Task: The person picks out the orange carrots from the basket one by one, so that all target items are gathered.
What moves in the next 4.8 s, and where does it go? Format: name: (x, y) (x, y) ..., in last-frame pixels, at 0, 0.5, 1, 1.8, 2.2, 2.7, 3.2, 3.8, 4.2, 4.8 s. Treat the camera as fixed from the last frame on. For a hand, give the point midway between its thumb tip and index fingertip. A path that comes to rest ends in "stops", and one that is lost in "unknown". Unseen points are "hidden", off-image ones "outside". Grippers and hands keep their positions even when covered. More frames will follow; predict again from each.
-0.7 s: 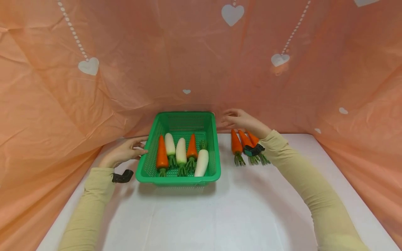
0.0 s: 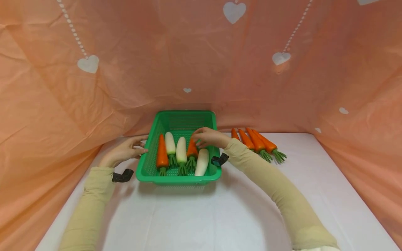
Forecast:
orange carrot with green top: (192, 149) (192, 148) (191, 148) (185, 146) (185, 136) (210, 117) (250, 122) (282, 133) (286, 139) (278, 140)
right hand: (189, 136) (185, 139) (185, 138) (181, 148) (183, 136) (209, 117) (250, 123) (282, 133) (286, 139) (279, 142)

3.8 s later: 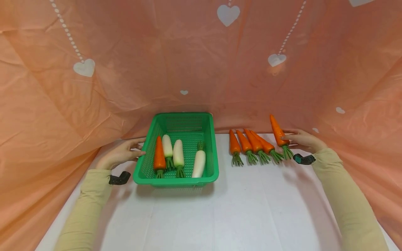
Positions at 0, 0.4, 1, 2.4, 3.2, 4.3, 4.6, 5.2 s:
orange carrot with green top: (279, 134) (282, 139) (275, 141) stops
right hand: (279, 134) (283, 140) (277, 142) (276, 132) (203, 130) (167, 149) (164, 152) (159, 152)

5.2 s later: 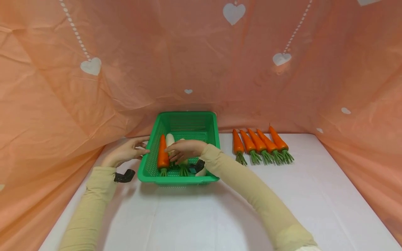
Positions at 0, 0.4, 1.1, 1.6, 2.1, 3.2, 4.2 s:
orange carrot with green top: (163, 155) (163, 155) (161, 152) (159, 151) (159, 150) (242, 112) (299, 134)
right hand: (163, 151) (161, 150) (159, 153) (157, 159) (158, 157) (242, 119) (300, 138)

